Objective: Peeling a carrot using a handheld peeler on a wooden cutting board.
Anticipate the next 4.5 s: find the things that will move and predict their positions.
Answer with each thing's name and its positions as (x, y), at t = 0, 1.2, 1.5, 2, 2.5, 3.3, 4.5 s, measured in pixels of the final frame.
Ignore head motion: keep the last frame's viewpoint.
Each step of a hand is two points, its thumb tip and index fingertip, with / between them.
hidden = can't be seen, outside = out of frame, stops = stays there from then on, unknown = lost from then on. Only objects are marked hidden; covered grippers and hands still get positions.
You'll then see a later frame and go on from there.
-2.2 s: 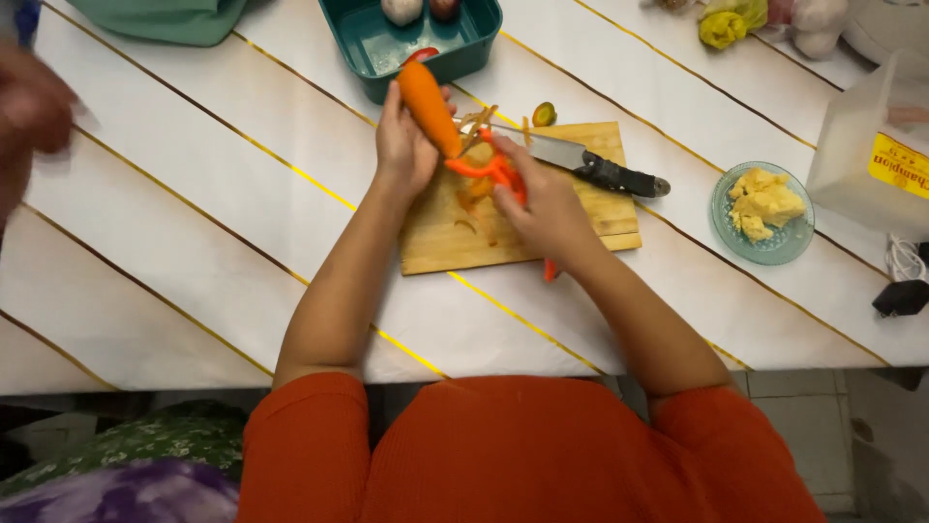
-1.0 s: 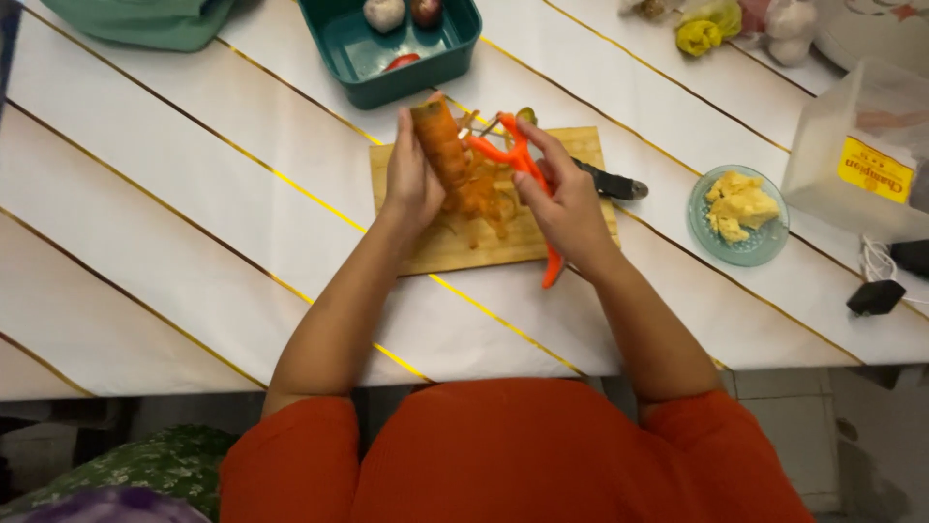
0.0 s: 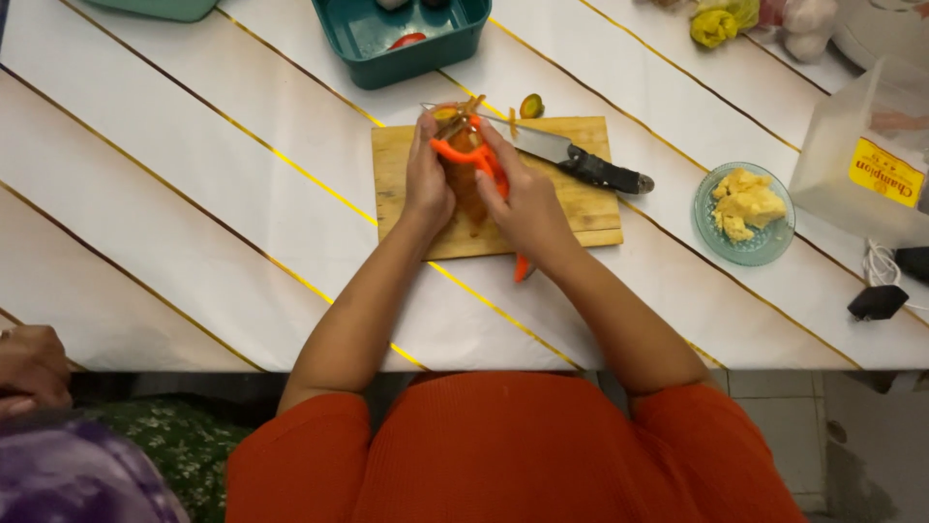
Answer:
carrot: (460, 164) (448, 162) (447, 161) (420, 138) (456, 166) (463, 178) (440, 143)
orange Y-shaped peeler: (489, 166) (479, 149) (477, 160) (516, 222) (484, 152) (492, 177) (511, 157)
left hand: (421, 116)/(442, 104) (408, 103)/(449, 99) (402, 101)/(444, 101) (366, 91)/(408, 87) (424, 106)/(451, 98) (431, 109)/(450, 110) (405, 97)/(427, 78)
right hand: (479, 178)/(478, 124) (466, 150)/(460, 95) (465, 167)/(463, 116) (507, 225)/(496, 182) (470, 160)/(466, 103) (480, 180)/(479, 128) (496, 166)/(497, 106)

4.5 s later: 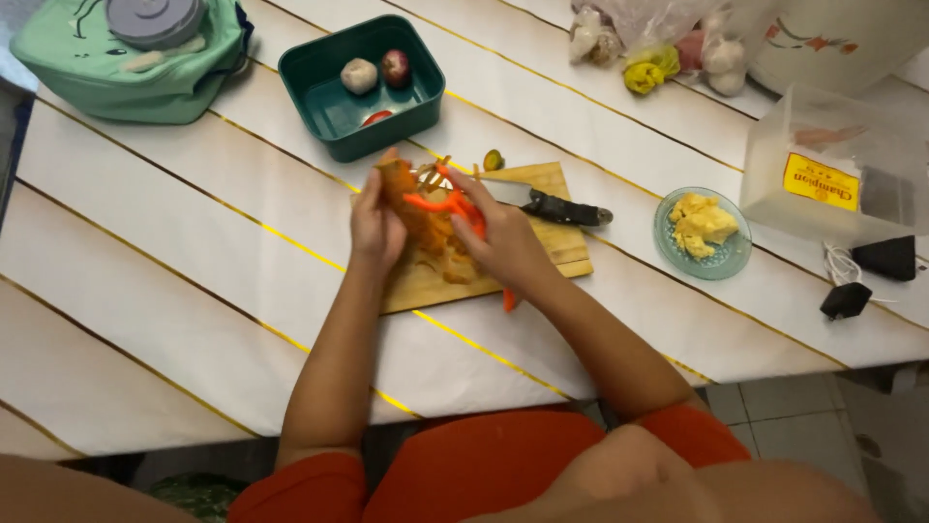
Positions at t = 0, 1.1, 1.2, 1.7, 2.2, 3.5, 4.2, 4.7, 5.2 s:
carrot: (411, 206) (369, 190) (384, 199) (417, 216) (413, 220) (403, 212) (394, 198) (366, 198) (388, 202)
orange Y-shaped peeler: (467, 212) (477, 266) (478, 237) (436, 203) (438, 218) (446, 243) (435, 230) (475, 262) (446, 240)
left hand: (375, 171)/(394, 153) (330, 164)/(341, 149) (350, 165)/(363, 154) (373, 177)/(406, 167) (368, 177)/(396, 170) (351, 175)/(380, 172) (343, 173)/(375, 159) (309, 170)/(342, 156) (332, 174)/(364, 162)
right hand: (455, 221)/(449, 171) (465, 269)/(451, 235) (468, 247)/(456, 208) (427, 209)/(415, 167) (429, 225)/(423, 185) (438, 246)/(430, 209) (428, 240)/(419, 197) (465, 268)/(453, 234) (440, 249)/(429, 212)

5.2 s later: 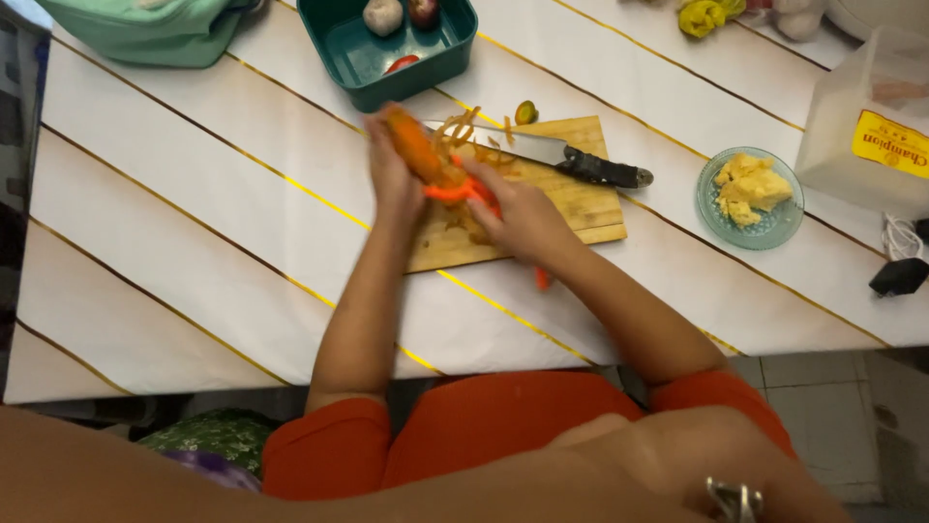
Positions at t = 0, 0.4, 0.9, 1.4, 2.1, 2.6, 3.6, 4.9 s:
carrot: (417, 153) (422, 153) (417, 151) (424, 169) (404, 161) (439, 177) (404, 151) (448, 174)
orange Y-shaped peeler: (479, 196) (493, 171) (499, 212) (474, 161) (506, 209) (462, 170) (521, 193) (471, 163)
left hand: (358, 121)/(392, 108) (369, 121)/(403, 107) (359, 121)/(394, 106) (370, 123)/(410, 120) (342, 122)/(396, 119) (384, 131)/(416, 127) (342, 128)/(381, 116) (412, 132)/(425, 110)
right hand: (472, 206)/(461, 166) (483, 182)/(473, 134) (488, 221)/(476, 183) (462, 171)/(454, 123) (491, 220)/(484, 178) (452, 180)/(444, 133) (511, 199)/(504, 161) (451, 169)/(447, 121)

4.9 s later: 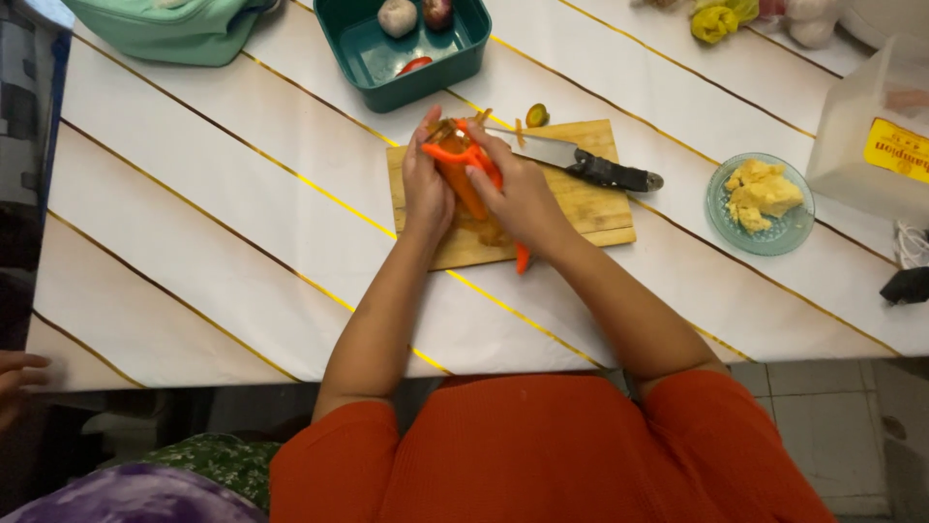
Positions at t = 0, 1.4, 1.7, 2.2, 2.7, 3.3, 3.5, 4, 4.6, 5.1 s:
carrot: (459, 174) (431, 156) (374, 144) (444, 163) (451, 171) (422, 156) (429, 161) (429, 160) (422, 152) (440, 165)
orange Y-shaped peeler: (483, 164) (474, 188) (494, 239) (474, 151) (470, 165) (458, 171) (464, 161) (473, 160) (488, 156) (469, 149)
left hand: (424, 132)/(437, 110) (393, 133)/(420, 120) (323, 127)/(361, 108) (418, 126)/(426, 97) (416, 133)/(426, 112) (388, 139)/(416, 111) (392, 137)/(408, 116) (397, 139)/(417, 123) (376, 122)/(414, 105) (406, 127)/(442, 114)
right hand: (464, 170)/(460, 122) (463, 196)/(457, 153) (484, 242)/(473, 208) (463, 156)/(458, 107) (451, 173)/(451, 125) (444, 187)/(445, 128) (451, 168)/(448, 120) (451, 168)/(445, 123) (475, 162)/(466, 119) (448, 155)/(444, 108)

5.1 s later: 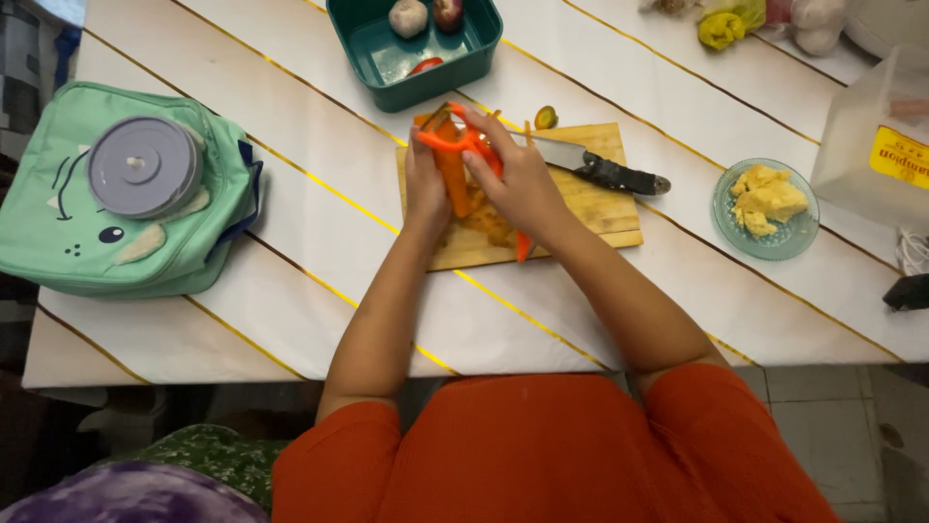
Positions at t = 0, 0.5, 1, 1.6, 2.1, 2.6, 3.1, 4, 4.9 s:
carrot: (450, 166) (472, 177) (459, 170) (426, 160) (448, 168) (405, 150) (437, 162) (432, 164) (440, 174)
orange Y-shaped peeler: (480, 150) (499, 166) (496, 186) (511, 166) (479, 160) (495, 238) (473, 171) (483, 167) (523, 163)
left hand: (417, 127)/(452, 115) (443, 134)/(474, 130) (424, 132)/(449, 132) (382, 122)/(428, 116) (413, 121)/(446, 123) (355, 116)/(399, 108) (386, 124)/(434, 117) (401, 121)/(428, 124) (437, 128)/(458, 124)
right hand: (459, 155)/(457, 108) (489, 173)/(491, 131) (481, 190)/(480, 153) (492, 171)/(490, 129) (463, 166)/(463, 120) (485, 240)/(475, 204) (462, 180)/(457, 135) (467, 173)/(464, 130) (515, 179)/(509, 120)

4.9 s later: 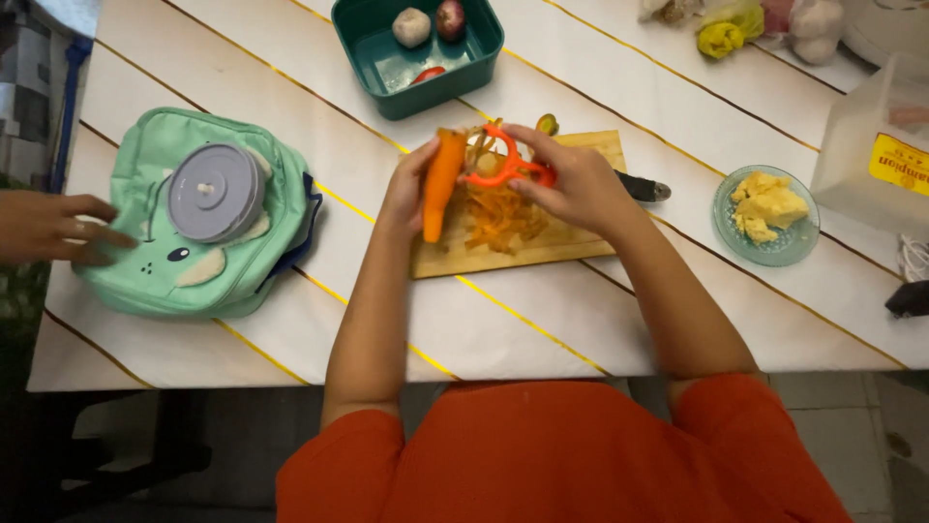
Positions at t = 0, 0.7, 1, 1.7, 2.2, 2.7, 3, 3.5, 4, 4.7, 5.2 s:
carrot: (441, 180) (455, 142) (427, 155) (400, 157) (403, 151) (389, 156) (427, 151) (392, 150) (431, 152) stops
orange Y-shaped peeler: (523, 170) (517, 131) (499, 157) (488, 208) (490, 204) (530, 215) (506, 196) (526, 221) (521, 193) (521, 192) (494, 177)
left hand: (438, 135)/(459, 132) (370, 138)/(454, 99) (394, 142)/(426, 134) (365, 144)/(399, 132) (373, 140)/(409, 132) (350, 135)/(387, 124) (403, 132)/(434, 127) (360, 132)/(381, 122) (404, 131)/(430, 112) (406, 128)/(424, 106) (416, 137)/(418, 117)
right hand: (515, 186)/(509, 128) (475, 151)/(505, 136) (474, 162)/(488, 131) (475, 221)/(468, 174) (477, 214)/(468, 168) (514, 227)/(506, 184) (493, 206)/(484, 157) (514, 230)/(508, 185) (510, 197)/(495, 163) (512, 201)/(499, 163) (478, 191)/(476, 146)

